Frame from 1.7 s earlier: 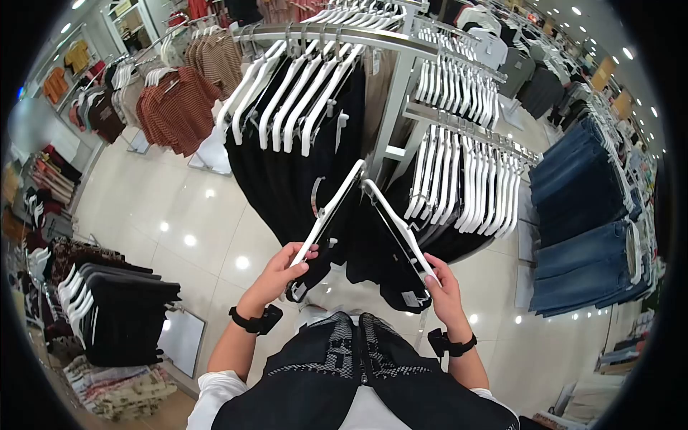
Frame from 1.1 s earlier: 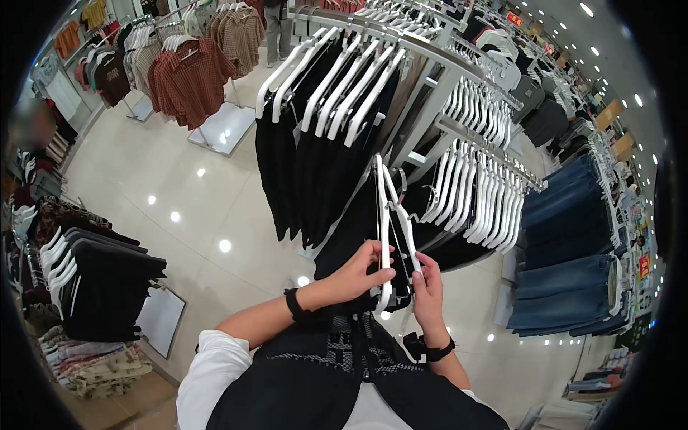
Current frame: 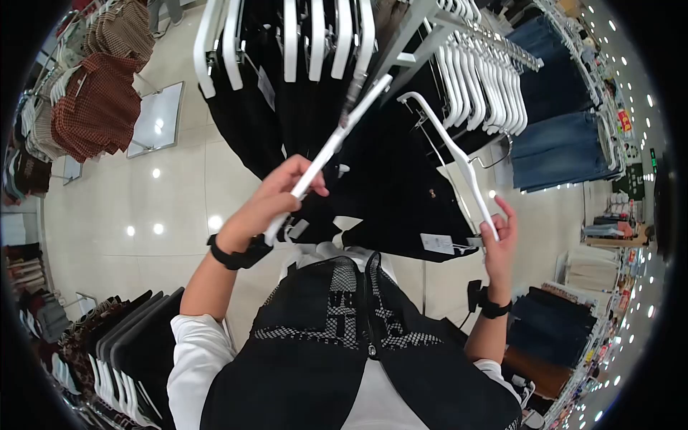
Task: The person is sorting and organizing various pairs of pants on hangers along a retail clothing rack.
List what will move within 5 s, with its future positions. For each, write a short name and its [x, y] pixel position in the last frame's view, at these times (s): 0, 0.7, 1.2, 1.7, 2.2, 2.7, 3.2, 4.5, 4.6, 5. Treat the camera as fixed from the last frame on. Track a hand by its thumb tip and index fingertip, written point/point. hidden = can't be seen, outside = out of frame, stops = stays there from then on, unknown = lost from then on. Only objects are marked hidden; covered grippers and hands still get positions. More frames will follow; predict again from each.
black pants on white hanger: [317, 183] [360, 180] [405, 164] [428, 139] [394, 114] [400, 100] [412, 50] stops
black pants on white hanger: [403, 193] [477, 239] [455, 180] [469, 131] [452, 112] [438, 107] [435, 64] stops
black pants on white hanger: [360, 81] [360, 81] [360, 81] [360, 81] [360, 81] [360, 81] [360, 81] [360, 81] [367, 55] [367, 76]
left hand: [294, 205]/[315, 182] [291, 260]/[305, 226] [403, 218]/[401, 184] [453, 67]/[442, 57] outside/[429, 0] [436, 38]/[421, 20] [331, 195]/[330, 183] [334, 58]/[299, 9] [339, 58]/[301, 10] [332, 53]/[308, 23]
right hand: [483, 223]/[494, 197] [541, 247]/[540, 231] [513, 198]/[509, 185] [516, 134]/[508, 120] [472, 32]/[461, 21] [447, 52]/[441, 32] [464, 159]/[457, 144] [364, 31]/[375, 4] [364, 22]/outside [372, 4]/outside

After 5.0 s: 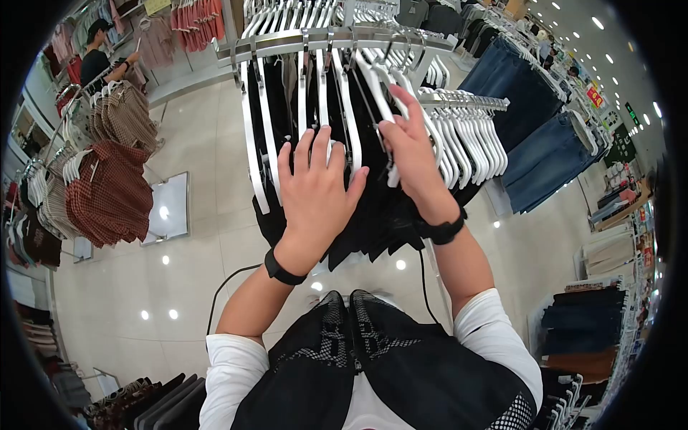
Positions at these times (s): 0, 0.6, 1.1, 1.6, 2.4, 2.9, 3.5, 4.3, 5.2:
black pants on white hanger: [382, 177] [418, 226] [446, 241] [462, 238] [443, 242] [429, 247] [414, 268] [447, 275] [468, 258]
black pants on white hanger: [351, 150] [351, 150] [355, 166] [367, 180] [366, 222] [327, 275] [333, 313] [312, 279] [380, 292]
left hand: [359, 171]/[337, 147] [384, 180]/[384, 150] [370, 112]/[338, 123] [370, 102]/[342, 120] [345, 223]/[333, 240] [286, 295]/[277, 306] [300, 345]/[288, 340] [239, 307]/[231, 310] [345, 329]/[333, 335]
right hand: [381, 125]/[390, 90] [487, 240]/[489, 192] [502, 255]/[493, 215] [507, 242]/[494, 208] [484, 236]/[476, 210] [482, 225]/[474, 208] [466, 268]/[472, 265] [515, 268]/[517, 265] [515, 248]/[516, 244]

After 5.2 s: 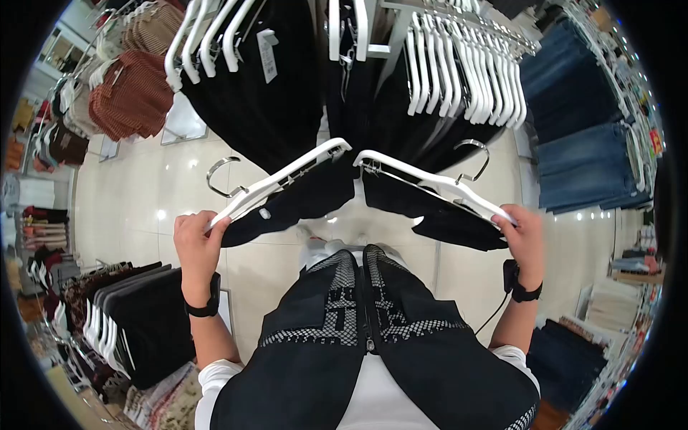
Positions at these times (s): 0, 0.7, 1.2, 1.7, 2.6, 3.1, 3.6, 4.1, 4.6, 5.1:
black pants on white hanger: [430, 206] [355, 178] [304, 118] [286, 46] [309, 57] stops
black pants on white hanger: [290, 199] [263, 164] [251, 162] [259, 142] [240, 131] [269, 84] [285, 69] [286, 77] stops
black trousers on white hanger: [258, 86] [258, 86] [258, 86] [258, 86] [258, 86] [258, 86] [258, 86] [258, 86] [258, 86] [277, 53]
left hand: [225, 218]/[213, 220] [221, 188]/[227, 186] [228, 185]/[232, 181] [229, 174]/[233, 171] [197, 144]/[216, 128] [246, 2]/[265, 8] outside [232, 127]/[239, 118] [214, 156]/[223, 140] [201, 153]/[209, 145]
right hand: [494, 217]/[498, 215] [385, 194]/[387, 175] [328, 125]/[310, 118] outside [363, 28]/[381, 0] [418, 89]/[422, 68] [416, 113]/[410, 105] [260, 97]/[261, 85] [219, 25]/outside [254, 12]/outside

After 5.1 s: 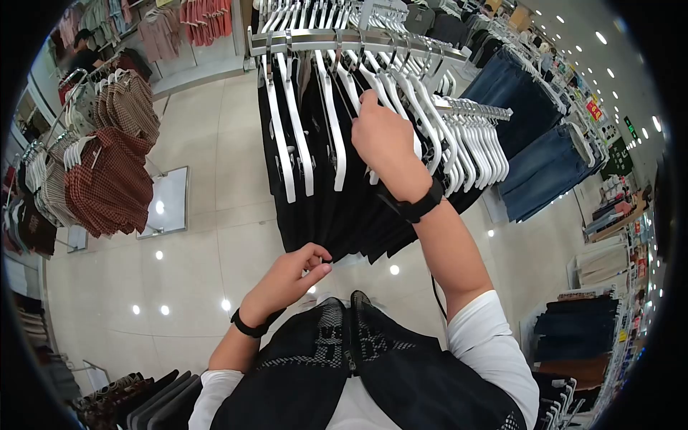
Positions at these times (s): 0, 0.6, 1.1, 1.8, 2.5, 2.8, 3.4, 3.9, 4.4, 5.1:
black trousers on white hanger: [363, 161] [392, 198] [429, 236] [465, 260] [450, 244] [434, 246] [414, 275] [415, 279] [434, 283] [441, 256]
black trousers on white hanger: [335, 177] [335, 177] [347, 177] [367, 203] [330, 264] [318, 290] [316, 322] [303, 285] [328, 300] [352, 305]
left hand: [328, 269]/[327, 259] [359, 207]/[356, 167] [343, 127]/[322, 127] [368, 116]/[352, 128] [291, 293]/[285, 307] [288, 331]/[282, 338] [283, 356]/[281, 352] [228, 315]/[228, 314] [298, 343]/[293, 344] [315, 350]/[307, 353]
right hand: [359, 122]/[368, 106] [432, 195]/[440, 164] [477, 255]/[481, 230] [496, 255]/[495, 234] [488, 230]/[484, 212] [467, 230]/[471, 206] [456, 271]/[466, 253] [472, 270]/[483, 260] [472, 274]/[480, 261] [481, 241]/[488, 230]

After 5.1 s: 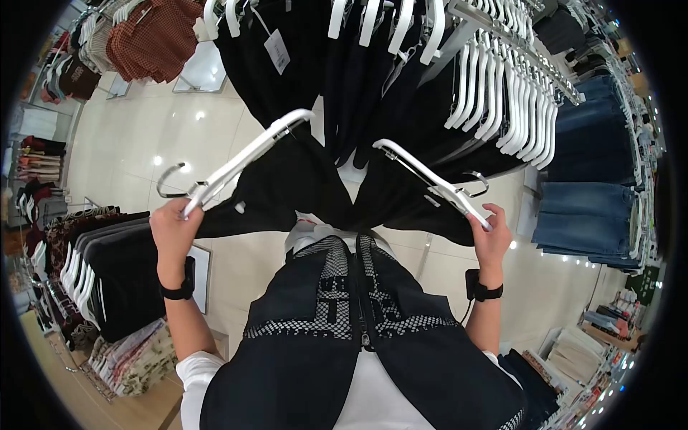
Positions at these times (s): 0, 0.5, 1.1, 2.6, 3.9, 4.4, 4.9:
black trousers on white hanger: [414, 202] [409, 208] [373, 207] [267, 56] [287, 10] stops
black trousers on white hanger: [269, 188] [258, 198] [251, 180] [262, 59] [249, 10] stops
left hand: [195, 206]/[190, 206] [196, 215]/[193, 211] [204, 199]/[204, 197] outside [217, 85]/[221, 71] [427, 174]/[447, 175] [499, 138]/[516, 119]
right hand: [470, 215]/[485, 207] [458, 223]/[474, 211] [419, 231]/[430, 219] outside [427, 146]/[441, 113] [514, 218]/[536, 200] [525, 207]/[537, 193]

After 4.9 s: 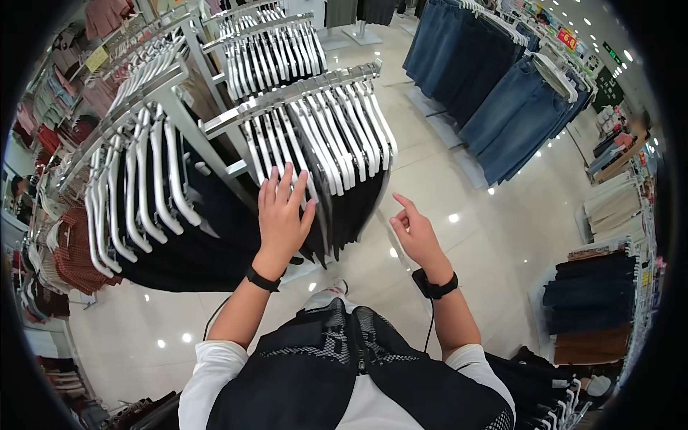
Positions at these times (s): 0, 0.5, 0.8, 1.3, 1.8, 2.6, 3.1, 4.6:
light gray pants on white hanger: [387, 167] [387, 167] [387, 167] [387, 167] [387, 167] [361, 118] [359, 125] [402, 139]
left hand: [309, 201]/[305, 174] [318, 173]/[310, 152] [320, 163]/[317, 145] [409, 137]/[400, 115] [398, 128]/[390, 105] [378, 118]/[370, 100] [380, 113]/[373, 106] [435, 128]/[442, 128]
right hand: [394, 219]/[396, 195] [387, 130]/[388, 115] [381, 132]/[380, 115] [414, 123]/[404, 114] [439, 115]/[428, 111] [373, 75]/[360, 60] [354, 75]/[348, 69] [359, 82]/[351, 78]

